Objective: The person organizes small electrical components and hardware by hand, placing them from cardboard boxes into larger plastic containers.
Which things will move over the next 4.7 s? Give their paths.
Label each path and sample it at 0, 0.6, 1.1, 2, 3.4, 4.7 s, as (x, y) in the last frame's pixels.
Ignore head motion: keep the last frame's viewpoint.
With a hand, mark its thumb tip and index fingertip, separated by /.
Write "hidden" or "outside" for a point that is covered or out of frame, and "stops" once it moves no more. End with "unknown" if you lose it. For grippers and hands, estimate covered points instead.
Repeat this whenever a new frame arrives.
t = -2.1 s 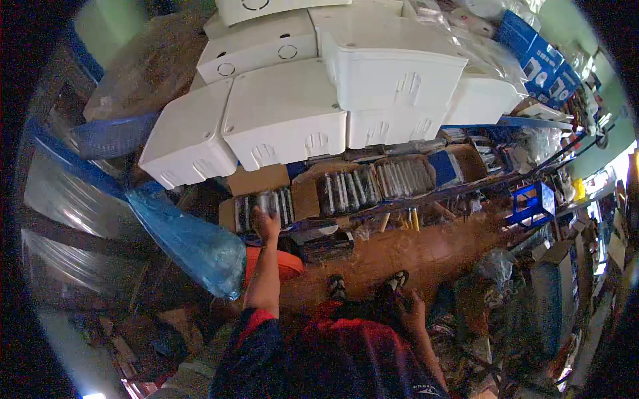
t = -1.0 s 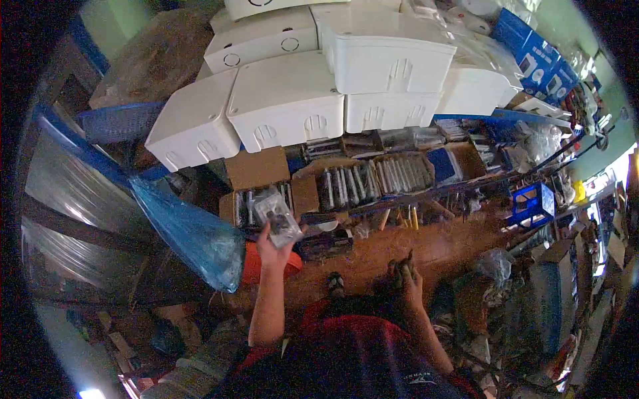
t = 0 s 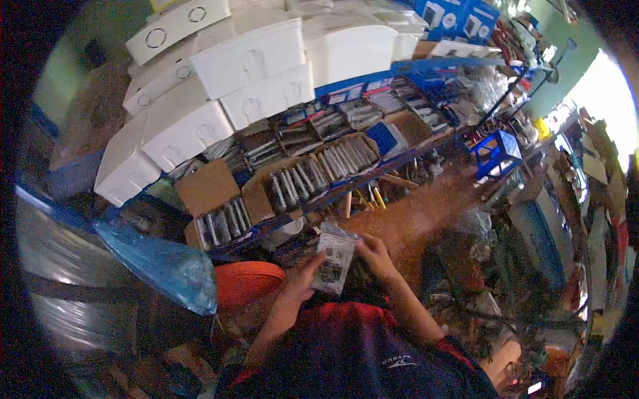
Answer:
white socket plate in clear plastic bag: (332, 262) (338, 277) (329, 276) (325, 269) (341, 290) (344, 275)
dark reddish cleaning rag: (361, 267) (366, 280) (365, 292) (390, 265) (353, 244) (375, 250)
left hand: (321, 252)/(330, 253) (331, 252)/(331, 252) (308, 239)/(309, 240) (300, 236)/(325, 236) (325, 255)/(341, 253) (346, 283)/(344, 266)
right hand: (352, 243)/(350, 237) (347, 249)/(345, 255) (341, 285)/(338, 279) (381, 244)/(376, 239) (345, 254)/(354, 234) (361, 261)/(367, 245)

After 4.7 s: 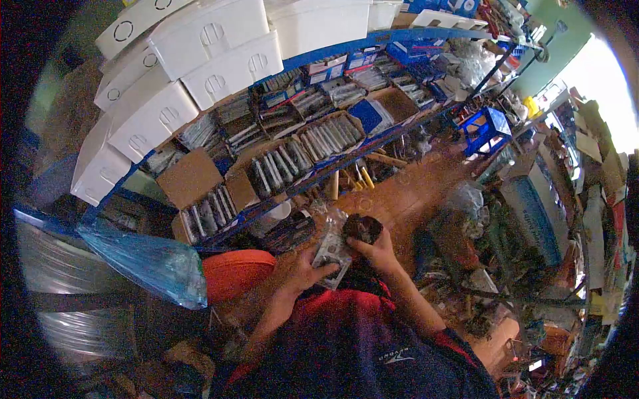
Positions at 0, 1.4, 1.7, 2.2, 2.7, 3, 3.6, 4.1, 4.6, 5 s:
white socket plate in clear plastic bag: (332, 257) (324, 256) (321, 245) (326, 254) (326, 256) (326, 252) (317, 233) (301, 217) (310, 222) (311, 233)
dark reddish cleaning rag: (362, 229) (402, 198) (342, 233) (389, 193) (332, 221) (367, 202) (358, 211) (325, 268) (346, 232) (353, 216)
left hand: (334, 266)/(332, 248) (323, 271)/(320, 251) (327, 259)/(323, 238) (327, 262)/(322, 242) (325, 256)/(317, 240) (330, 256)/(323, 240) (318, 238)/(314, 228) (301, 220)/(294, 213) (303, 228)/(305, 218) (307, 242)/(309, 226)
right hand: (349, 242)/(354, 225) (393, 202)/(397, 191) (330, 244)/(337, 226) (381, 197)/(392, 183) (328, 233)/(338, 219) (360, 204)/(371, 195) (344, 215)/(354, 199) (328, 276)/(325, 259) (330, 239)/(350, 214) (340, 223)/(347, 214)

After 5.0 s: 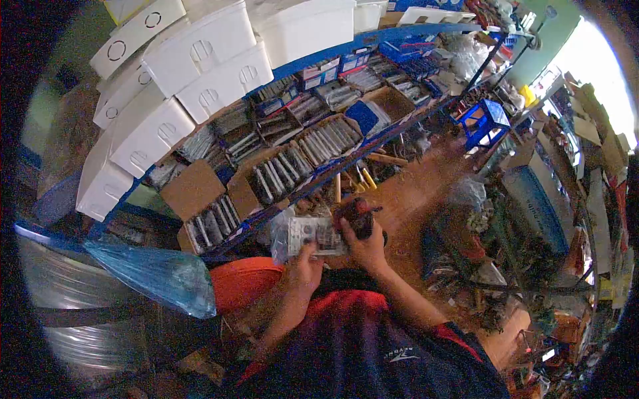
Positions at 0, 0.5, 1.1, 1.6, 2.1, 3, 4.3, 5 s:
white socket plate in clear plastic bag: (315, 236) (309, 230) (333, 259) (328, 242) (320, 229) (311, 224) (334, 251) (332, 247)
dark reddish cleaning rag: (354, 217) (347, 239) (369, 223) (358, 232) (344, 250) (372, 240) (377, 251) (377, 253)
left hand: (311, 246)/(312, 230) (304, 234)/(308, 221) (310, 250)/(321, 227) (324, 236)/(319, 219) (313, 228)/(308, 215) (299, 227)/(291, 212) (306, 235)/(313, 238) (297, 231)/(295, 231)
right hand: (341, 226)/(348, 216) (334, 253)/(346, 212) (361, 241)/(366, 214) (343, 241)/(345, 226) (334, 260)/(338, 222) (385, 227)/(371, 222) (366, 251)/(365, 240) (365, 252)/(367, 241)

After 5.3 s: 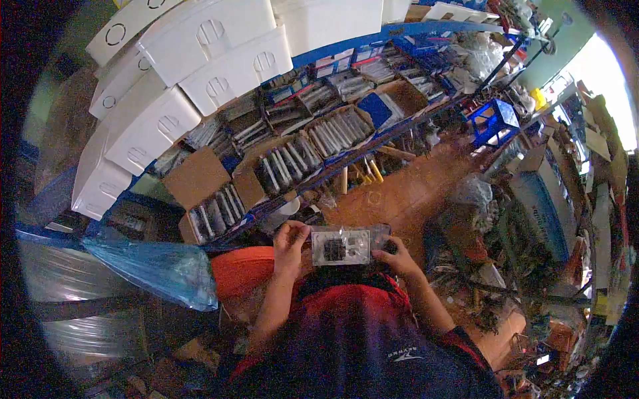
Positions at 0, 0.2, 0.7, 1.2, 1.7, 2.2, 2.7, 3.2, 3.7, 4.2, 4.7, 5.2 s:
white socket plate in clear plastic bag: (341, 246) (341, 248) (348, 244) (341, 248) (340, 253) (342, 255) (341, 255) (344, 257) (347, 259) (345, 255) (339, 251) (339, 247)
dark reddish cleaning rag: (386, 252) (383, 253) (389, 253) (385, 253) (385, 252) (389, 250) (383, 256) (378, 254) (379, 252) (377, 250) (378, 242) (353, 223)
left hand: (307, 227)/(304, 228) (308, 228)/(305, 228) (308, 224)/(325, 224) (317, 229)/(319, 230) (315, 231)/(319, 233) (318, 236)/(321, 238) (320, 233)/(321, 236) (329, 245)/(329, 239) (322, 249)/(325, 244) (324, 243)/(329, 236) stops
right hand: (374, 251)/(379, 238) (370, 245)/(371, 234) (380, 235)/(377, 234) (373, 244)/(370, 244) (376, 244)/(372, 238) (389, 231)/(386, 230) (370, 249)/(366, 239) (364, 246)/(363, 241) (367, 248)/(362, 242) (366, 248)/(360, 242) (369, 235)/(366, 225) (351, 227)/(351, 215)

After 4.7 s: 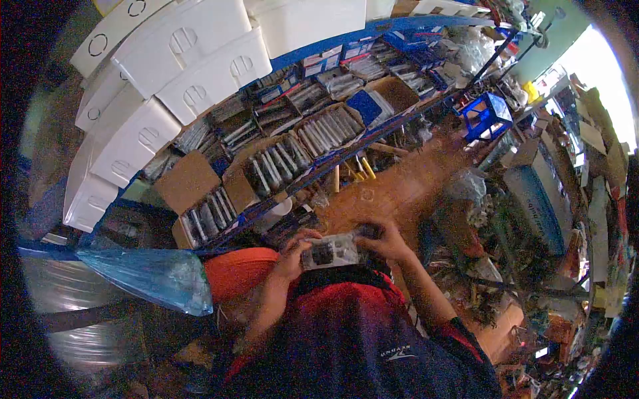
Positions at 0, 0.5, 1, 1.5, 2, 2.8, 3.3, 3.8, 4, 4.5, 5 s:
white socket plate in clear plastic bag: (330, 252) (330, 249) (317, 230) (331, 235) (334, 228) (301, 226) (305, 214) (331, 204) (359, 202) (388, 173) (254, 224)
dark reddish cleaning rag: (369, 242) (343, 224) (383, 217) (350, 200) (360, 218) (292, 220) (290, 231) (325, 240) (386, 222) (401, 176) (363, 251)
left hand: (309, 245)/(316, 237) (311, 243)/(316, 236) (292, 230)/(298, 223) (314, 242)/(317, 230) (317, 235)/(308, 217) (285, 231)/(301, 206) (285, 216)/(304, 201) (313, 194)/(340, 185) (341, 184)/(372, 175) (378, 181)/(388, 163) (245, 220)/(245, 213)
right hand: (360, 236)/(357, 225) (341, 228)/(342, 216) (392, 208)/(380, 196) (347, 213)/(354, 192) (349, 216)/(350, 200) (298, 265)/(285, 236) (313, 258)/(298, 240) (348, 265)/(336, 250) (412, 232)/(410, 214) (409, 214)/(411, 177) (377, 250)/(363, 240)

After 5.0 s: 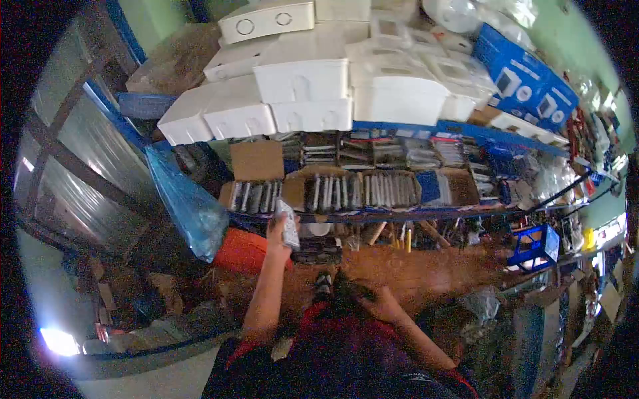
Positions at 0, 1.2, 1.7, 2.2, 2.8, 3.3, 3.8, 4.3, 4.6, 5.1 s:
dark reddish cleaning rag: (351, 294) (336, 254) (343, 259) (344, 261) (345, 263) (344, 260) (342, 260) (342, 260) (344, 262) (345, 265)
left hand: (283, 216)/(286, 212) (256, 189)/(253, 190) (256, 189)/(251, 186) (256, 200)/(254, 194) (259, 200)/(256, 189) (264, 198)/(255, 189) (262, 199)/(251, 189) (251, 202)/(242, 195) stops
right hand: (362, 300)/(357, 285) (342, 263)/(339, 250) (347, 266)/(345, 253) (350, 268)/(349, 256) (348, 270)/(348, 259) (349, 266)/(349, 258) (345, 266)/(345, 256) (345, 266)/(345, 257) (347, 268)/(348, 259) (347, 271)/(349, 262)

